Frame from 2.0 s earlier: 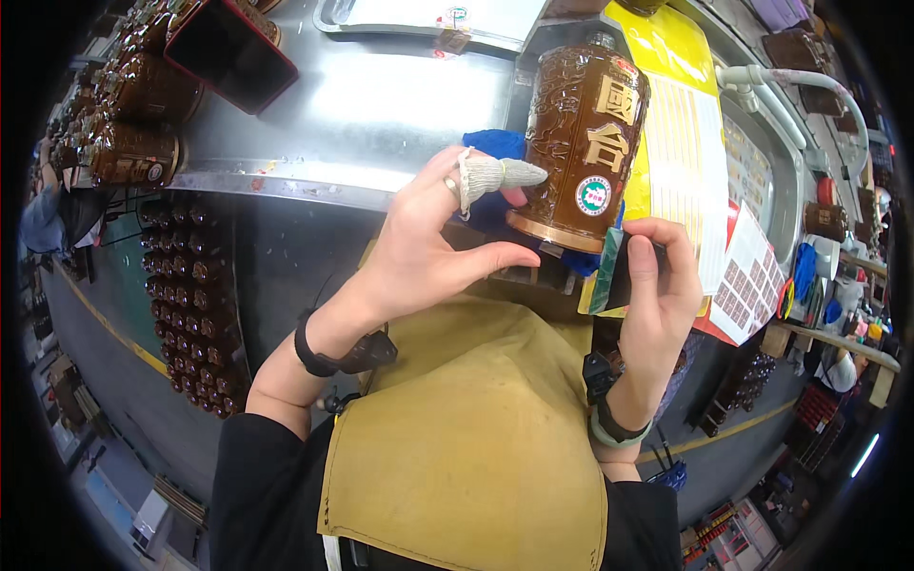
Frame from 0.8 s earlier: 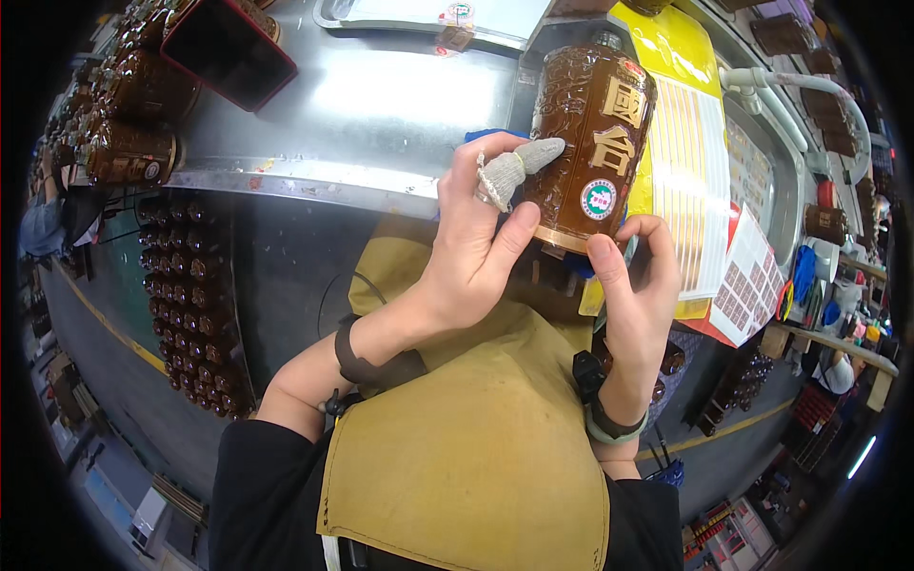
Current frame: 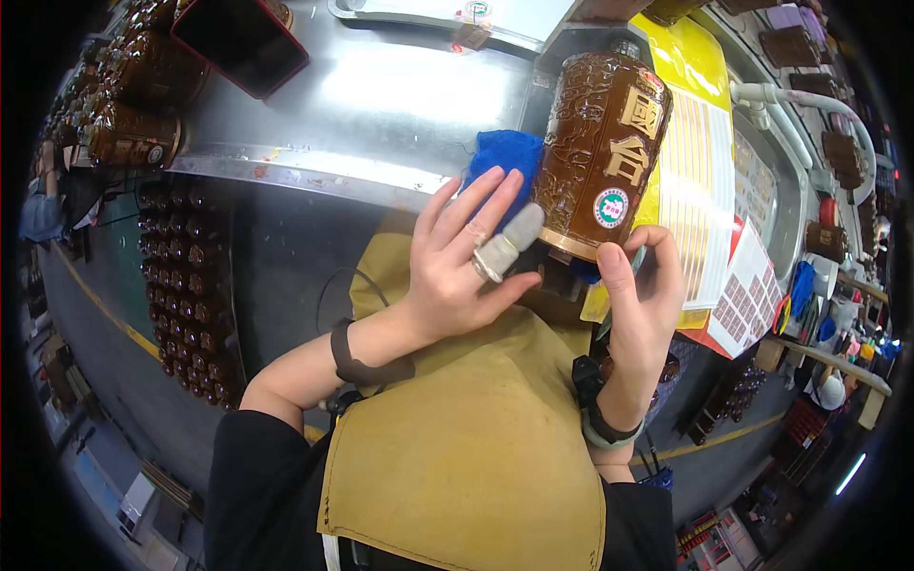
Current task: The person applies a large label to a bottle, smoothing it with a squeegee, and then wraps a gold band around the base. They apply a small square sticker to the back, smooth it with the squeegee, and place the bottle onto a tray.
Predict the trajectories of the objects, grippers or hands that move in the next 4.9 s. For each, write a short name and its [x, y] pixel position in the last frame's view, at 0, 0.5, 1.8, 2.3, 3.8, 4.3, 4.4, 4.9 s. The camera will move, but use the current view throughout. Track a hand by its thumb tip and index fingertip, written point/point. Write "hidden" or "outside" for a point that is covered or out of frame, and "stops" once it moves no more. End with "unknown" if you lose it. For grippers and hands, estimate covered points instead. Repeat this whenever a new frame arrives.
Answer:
green and black squeegee: [641, 267] [659, 312] [678, 295] [675, 286] [717, 316] [712, 302] [711, 303] [698, 298]
thin gold band: [571, 246] [579, 250] [602, 260] [612, 256] [577, 261] [591, 258] [590, 258] [603, 256]
left hand: [533, 276]/[533, 213] [528, 254]/[530, 208] [520, 230]/[548, 227] [558, 247]/[562, 241] [508, 232]/[518, 204] [513, 233]/[524, 198] [510, 233]/[526, 203] [556, 254]/[585, 245]
right hand: [600, 245]/[628, 248] [672, 257]/[655, 245] [625, 299]/[652, 282] [634, 270]/[651, 254] [665, 318]/[650, 313] [677, 284]/[683, 292] [674, 282]/[679, 292] [660, 277]/[664, 285]

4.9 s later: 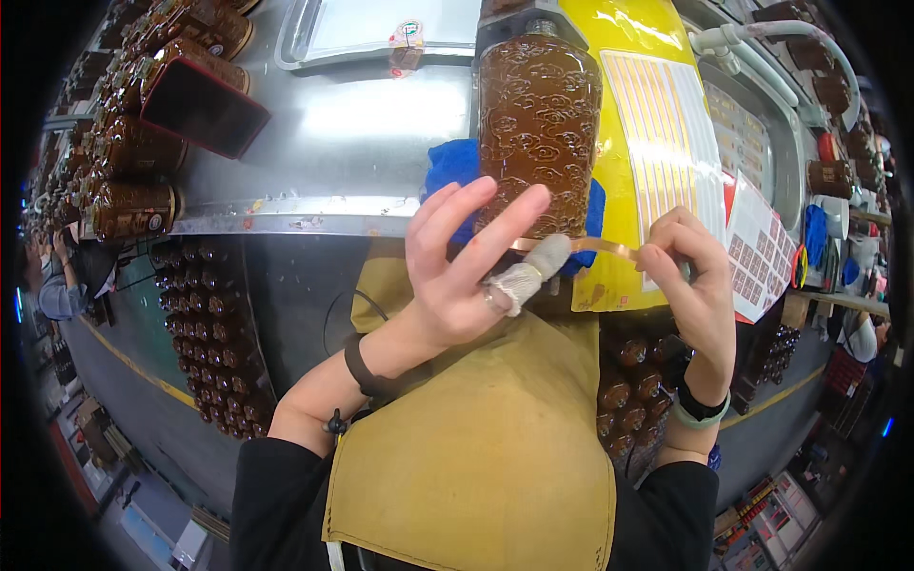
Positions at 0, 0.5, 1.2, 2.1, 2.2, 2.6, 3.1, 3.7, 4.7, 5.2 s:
green and black squeegee: [685, 268] [673, 272] [665, 262] [645, 258] [644, 259] [647, 246] [623, 253] [630, 267] [615, 250] [580, 281]
thin gold band: [571, 244] [555, 248] [572, 246] [551, 244] [557, 244] [543, 243] [542, 245] [540, 240] [539, 238] [515, 234]
left hand: [523, 251]/[545, 237] [495, 238]/[495, 213] [523, 246]/[544, 239] [501, 243]/[516, 232] [508, 251]/[515, 228] [492, 225]/[491, 234] [506, 239]/[521, 225] [487, 229]/[507, 219] [521, 244]/[544, 220] [505, 219]/[497, 165]
right hand: [639, 253]/[647, 260] [620, 257]/[632, 261] [614, 246]/[626, 250] [586, 245]/[599, 241] [586, 245]/[599, 243] [587, 231]/[605, 227] [571, 229]/[579, 225] [590, 232]/[588, 237] [647, 219]/[646, 198] [599, 239]/[602, 234]

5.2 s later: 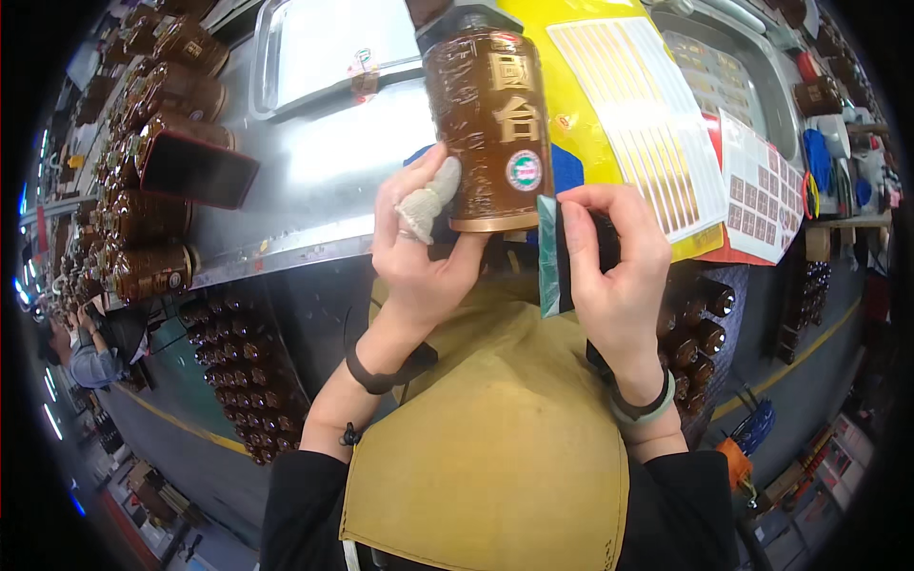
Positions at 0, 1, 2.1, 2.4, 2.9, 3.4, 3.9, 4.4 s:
green and black squeegee: [566, 254] [562, 256] [582, 247] [579, 250] [552, 256] [558, 257] [667, 232] [744, 151]
thin gold band: [494, 223] hidden [512, 222] [512, 225] [514, 225] [514, 224] [533, 220] [498, 222]
left hand: [484, 211]/[459, 162] [505, 209]/[508, 187] [478, 222]/[459, 201] [464, 216]/[457, 193] [484, 224]/[488, 214] [488, 225]/[483, 202] [529, 225]/[427, 103] [467, 208]/[458, 130]
right hand: [574, 208]/[577, 203] [573, 208]/[576, 202] [591, 205]/[595, 197] [591, 209]/[593, 207] [560, 210]/[567, 205] [569, 211]/[572, 205] [691, 199]/[675, 190] [717, 142]/[733, 141]

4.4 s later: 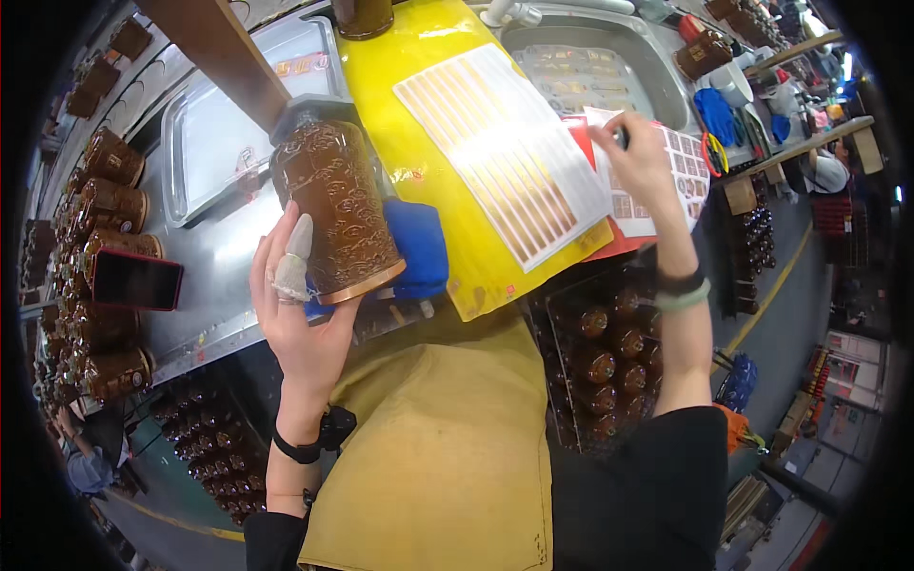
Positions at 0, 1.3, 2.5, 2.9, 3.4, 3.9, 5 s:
brown bottle with gold characters: [336, 208] [343, 204] [332, 206] [332, 210] [317, 214] stops
green and black squeegee: [620, 137] [580, 82] [620, 89] [481, 198] [400, 177] [421, 190] [420, 182]
thin gold band: [363, 285] [371, 281] [362, 288] [364, 289] [345, 294] stops
small square gold sticker: hidden hidden [579, 83] [364, 206] [307, 206] [319, 203] [318, 202]
left hand: [340, 278]/[306, 220] [332, 274]/[310, 219] [354, 269]/[282, 219] [362, 272]/[297, 215] [328, 208]/[300, 164] stops
right hand: [589, 138]/[607, 131] [558, 71]/[554, 68] [589, 86]/[594, 82] [417, 203]/[424, 193] [352, 192]/[362, 179] [364, 190]/[387, 173] [359, 194]/[386, 178]

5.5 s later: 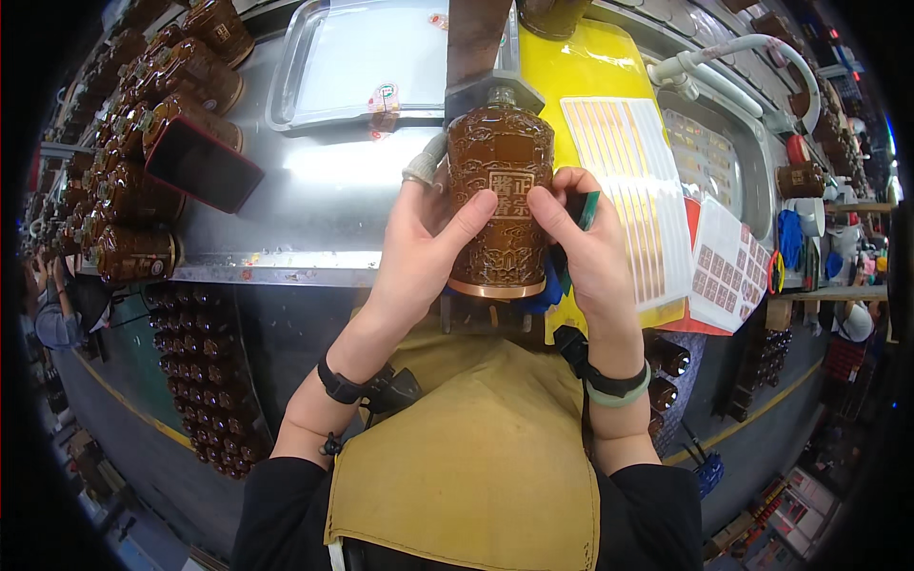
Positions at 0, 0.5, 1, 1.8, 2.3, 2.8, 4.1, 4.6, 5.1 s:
brown bottle with gold characters: [500, 197] [500, 199] [500, 198] [499, 200] [499, 200] [499, 200] [608, 342] [670, 491] [595, 465]
green and black squeegee: [584, 210] [584, 211] [576, 207] [545, 137] [518, 102] hidden [698, 292] [665, 519] hidden
thin gold band: [497, 291] [497, 292] [497, 290] [504, 291] [496, 290] [496, 290] [599, 424] hidden hidden
left hand: [493, 197]/[461, 139] [491, 197]/[463, 138] [486, 194]/[453, 138] [509, 220]/[451, 140] [346, 183]/[384, 147] [367, 183]/[412, 153] [534, 335]/[555, 183] [601, 261]/[659, 216] [534, 289]/[578, 261]
right hand: [527, 194]/[545, 186] [529, 193]/[545, 188] [521, 194]/[536, 189] [570, 148]/[545, 105] [537, 119]/[524, 93] [530, 226]/[514, 205] [690, 313]/[689, 275] [674, 510]/[674, 511] [605, 477]/[599, 482]

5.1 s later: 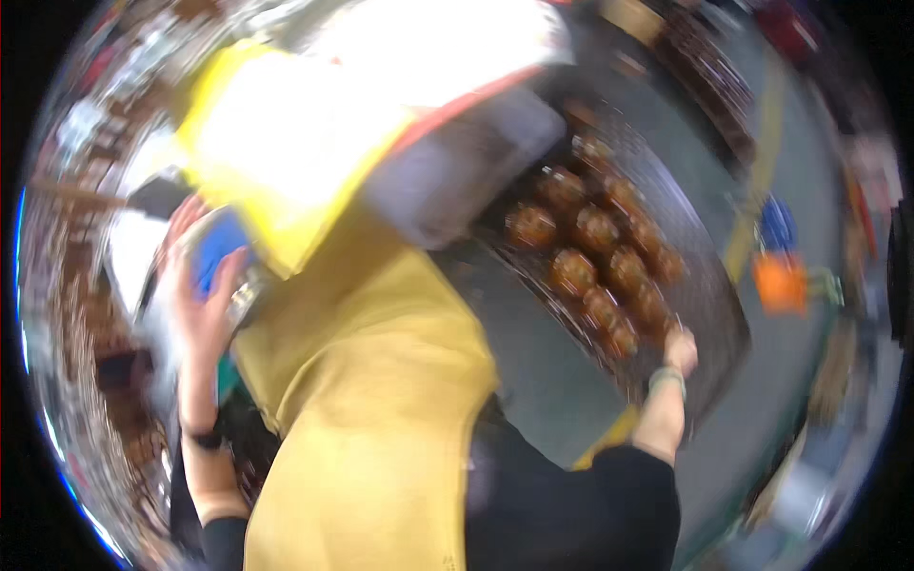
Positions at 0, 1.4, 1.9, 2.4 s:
green and black squeegee: hidden [176, 56] [86, 108] [203, 196]
plain brown embossed bottle: hidden [180, 92] [93, 193] [203, 235]
left hand: [228, 254]/[215, 211] [155, 281]/[147, 266] [150, 235]/[129, 193] [166, 229]/[202, 220]
right hand: [673, 323]/[674, 332] [167, 68]/[178, 52] [86, 147]/[97, 124] [186, 225]/[185, 166]

